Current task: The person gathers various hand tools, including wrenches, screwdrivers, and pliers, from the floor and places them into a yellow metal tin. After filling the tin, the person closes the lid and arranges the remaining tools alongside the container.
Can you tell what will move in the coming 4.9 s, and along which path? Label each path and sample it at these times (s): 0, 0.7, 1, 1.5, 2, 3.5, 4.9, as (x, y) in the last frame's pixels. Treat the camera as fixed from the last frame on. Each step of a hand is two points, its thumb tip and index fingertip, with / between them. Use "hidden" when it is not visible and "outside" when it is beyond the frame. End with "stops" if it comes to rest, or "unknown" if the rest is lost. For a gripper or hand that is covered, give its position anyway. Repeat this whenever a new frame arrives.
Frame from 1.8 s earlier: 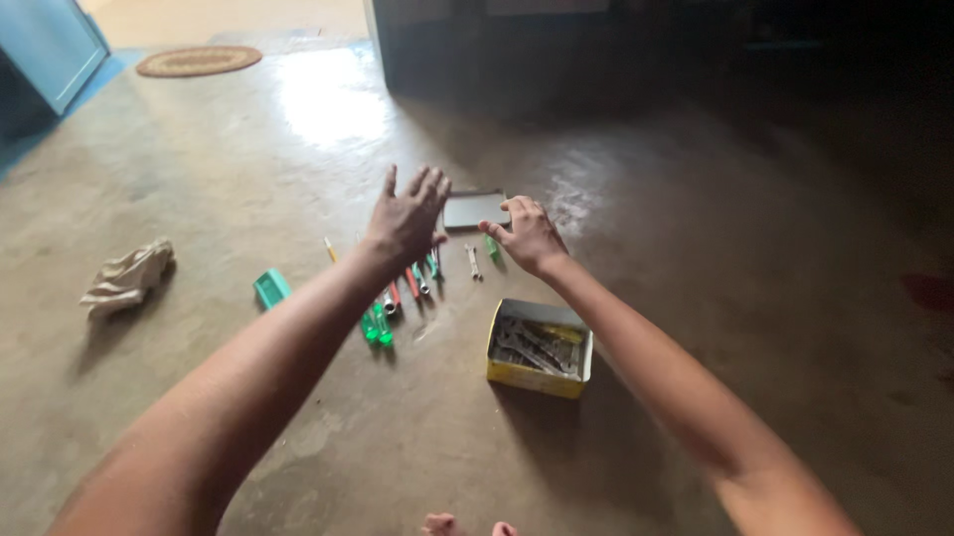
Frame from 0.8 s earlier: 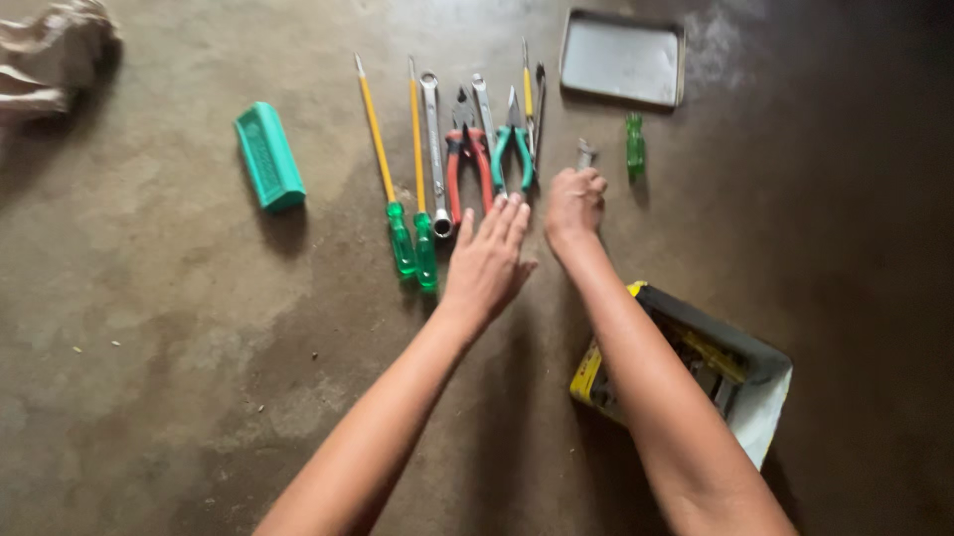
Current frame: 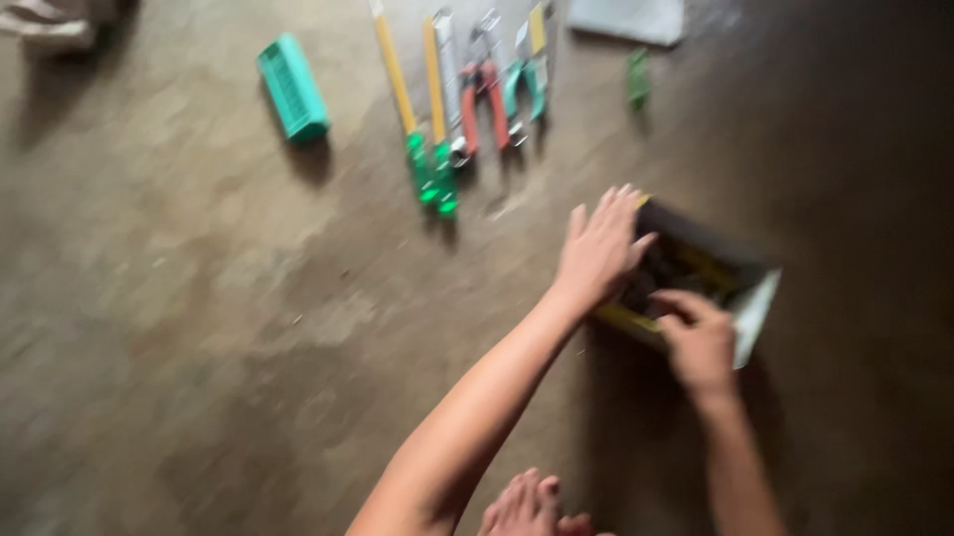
short green screwdriver handle: (638, 77) (638, 77) (638, 77) (638, 77) (596, 126) (667, 298) (667, 298)
shorter silver ring wrench: (504, 77) (504, 77) (504, 77) (504, 77) (504, 77) (496, 61) (694, 290)
left hand: (650, 239)/(630, 191) (632, 230)/(601, 202) (619, 233)/(592, 193) (640, 236)/(575, 182) (633, 240)/(576, 194) (633, 223)/(586, 193) (637, 222)/(596, 220)
right hand: (663, 315)/(659, 292) (650, 301)/(643, 291) (631, 207)/(635, 191) (593, 177)/(599, 86) (585, 154)/(594, 136) (507, 134)/(502, 118) (749, 357)/(744, 337)

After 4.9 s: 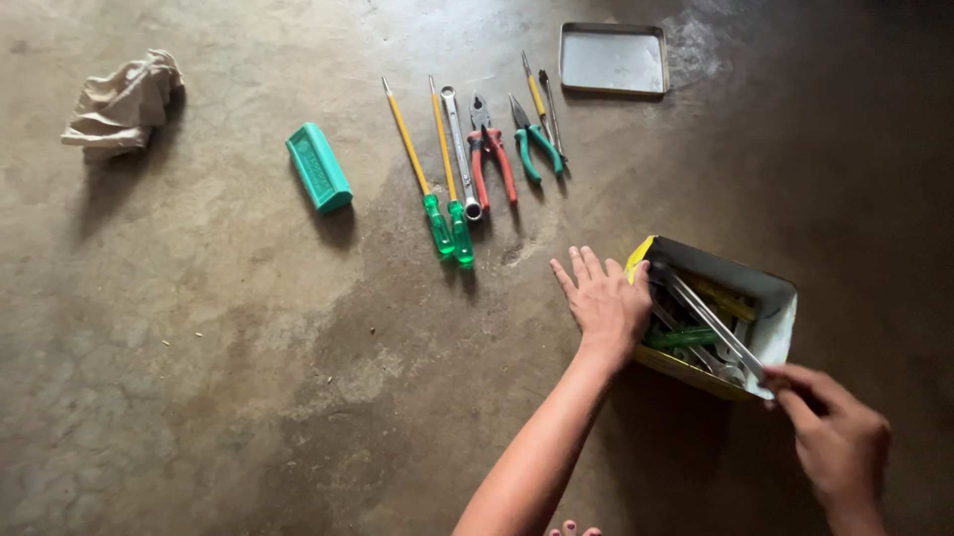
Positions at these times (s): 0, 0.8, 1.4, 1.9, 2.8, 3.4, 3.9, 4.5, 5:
short green screwdriver handle: (683, 339) (685, 330) (687, 322) (722, 291) (690, 314) stops
shorter silver ring wrench: (713, 325) (706, 340) (710, 340) (696, 345) (664, 339) stops
thin dark metal rod: (552, 113) (552, 113) (552, 113) (552, 113) (552, 113) (551, 167) (584, 240) (700, 339) (688, 332)
left hand: (643, 263)/(604, 264) (686, 335)/(682, 331) (682, 336)/(675, 306) (708, 295)/(706, 271) (538, 251)/(506, 223) (533, 255)/(503, 227) (547, 281)/(521, 242) stops
right hand: (780, 391)/(772, 370) (740, 386)/(739, 364) (746, 380)/(740, 354) (727, 365)/(725, 368) (549, 214)/(554, 196) (540, 227)/(528, 215) (594, 265)/(617, 237) (747, 397)/(762, 387) (710, 348)/(713, 339)

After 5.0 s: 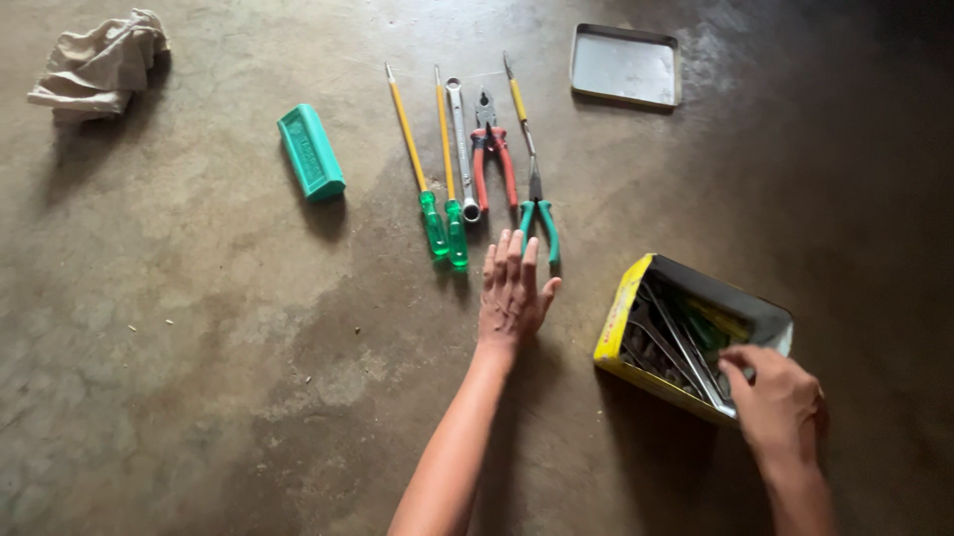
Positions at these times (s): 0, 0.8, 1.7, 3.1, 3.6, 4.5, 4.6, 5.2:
yellow-sleeved screwdriver shaft: (517, 101) (511, 99) (647, 275) (705, 351) (690, 350) (680, 336) (682, 335) (689, 346)
left hand: (558, 280)/(531, 237) (554, 276)/(520, 235) (547, 278)/(515, 241) (547, 282)/(516, 248) (545, 283)/(515, 250) (540, 281)/(513, 249) (541, 283)/(521, 253) (541, 293)/(531, 273)
right hand: (720, 363)/(723, 354) (530, 160)/(526, 152) (749, 333)/(761, 325) (801, 411)/(809, 406) (740, 406)/(740, 379) (698, 369)/(706, 359) (687, 372)/(699, 361) (709, 340)/(712, 335)

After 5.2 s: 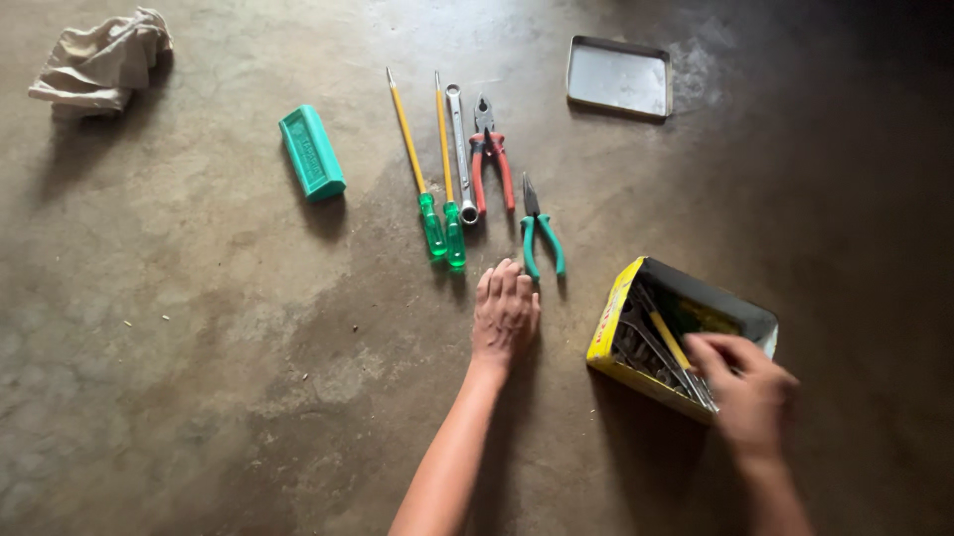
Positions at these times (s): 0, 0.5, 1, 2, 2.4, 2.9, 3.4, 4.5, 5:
yellow metal tin: (680, 337) (680, 337) (680, 337) (680, 337) (679, 311) (700, 238) (712, 76) (610, 121) (616, 146)
teal needle-nose pliers: (538, 229) (533, 222) (646, 301) (772, 430) stops
left hand: (534, 297)/(525, 278) (521, 283)/(508, 257) (535, 289)/(513, 260) (539, 297)/(519, 265) (586, 299)/(572, 254) (586, 214)/(586, 200) (568, 95)/(576, 67) (557, 134)/(545, 77) (586, 126)/(572, 82)
right hand: (695, 340)/(698, 336) (517, 261)/(558, 242) (627, 356)/(663, 317) (747, 368)/(785, 374) (723, 365)/(720, 375) (775, 273)/(767, 282) (793, 140)/(774, 151) (672, 134)/(700, 129) (614, 116)/(611, 107)

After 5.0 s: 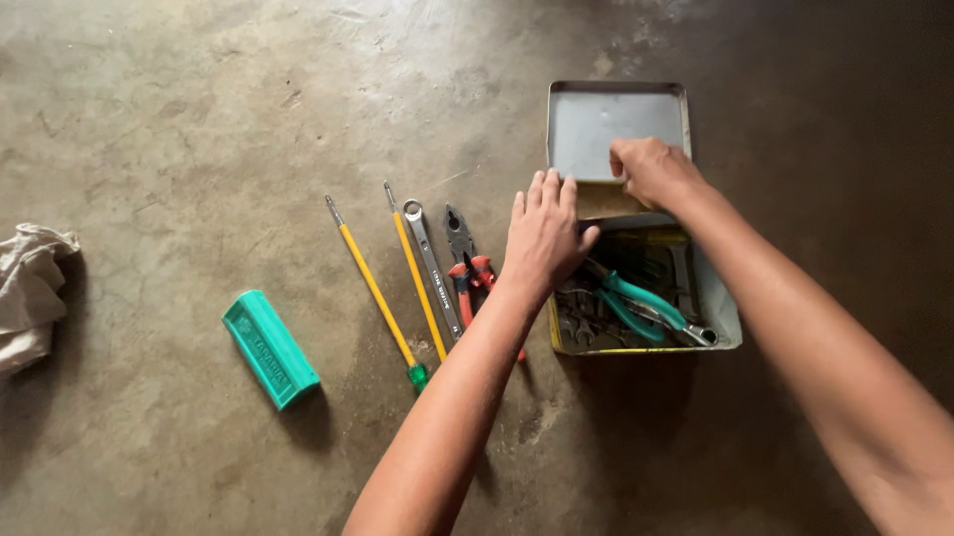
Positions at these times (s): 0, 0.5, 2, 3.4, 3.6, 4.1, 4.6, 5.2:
tin lid: (617, 132) (725, 179) (644, 287) (649, 288) stops
left hand: (595, 230)/(564, 173) (625, 192)/(581, 130) (582, 292)/(540, 250) (566, 239)/(563, 226) (565, 240)/(560, 229) (570, 239)/(561, 225) (574, 245)/(561, 227) (605, 252)/(550, 224)
right hand: (626, 182)/(620, 168) (835, 157)/(817, 132) (708, 280)/(733, 233) (716, 290)/(747, 242) (720, 289)/(749, 240) (708, 242)/(714, 201) (710, 237)/(715, 198) (691, 275)/(737, 217)

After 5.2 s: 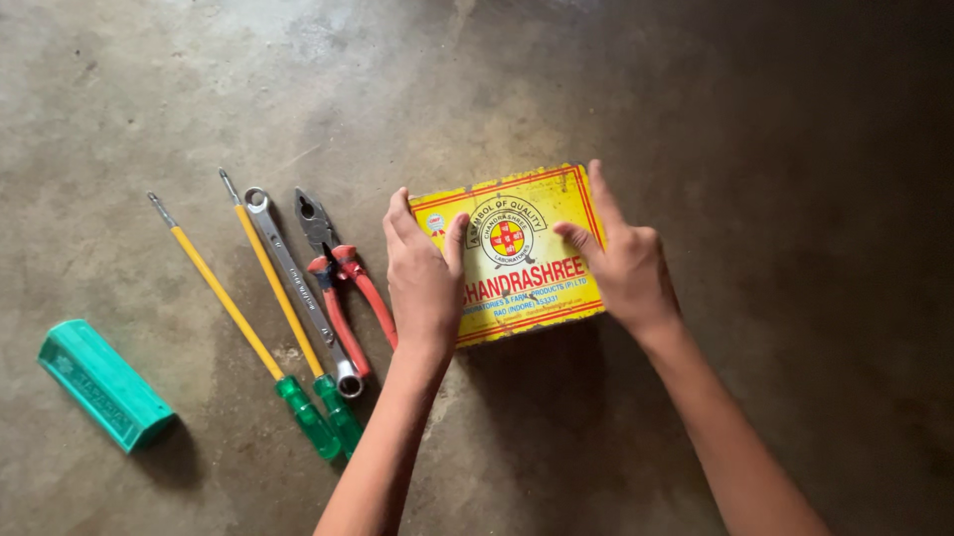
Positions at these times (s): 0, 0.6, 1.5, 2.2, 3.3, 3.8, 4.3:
tin lid: (513, 256) (507, 257) (512, 252) (491, 261) (484, 265) stops
teal plastic case: (106, 384) (106, 384) (106, 384) (106, 384) (106, 384) (106, 384) (84, 315)
left hand: (461, 216)/(397, 189) (417, 221)/(395, 191) (422, 236)/(393, 198) (446, 244)/(401, 216) (395, 256)/(361, 229) (197, 380)/(58, 427) (187, 334)/(85, 353)
right hand: (558, 230)/(601, 159) (582, 214)/(598, 208) (581, 245)/(609, 215) (395, 217)/(406, 199) (356, 220)/(354, 181) (275, 409)/(268, 376) (235, 388)/(244, 340)

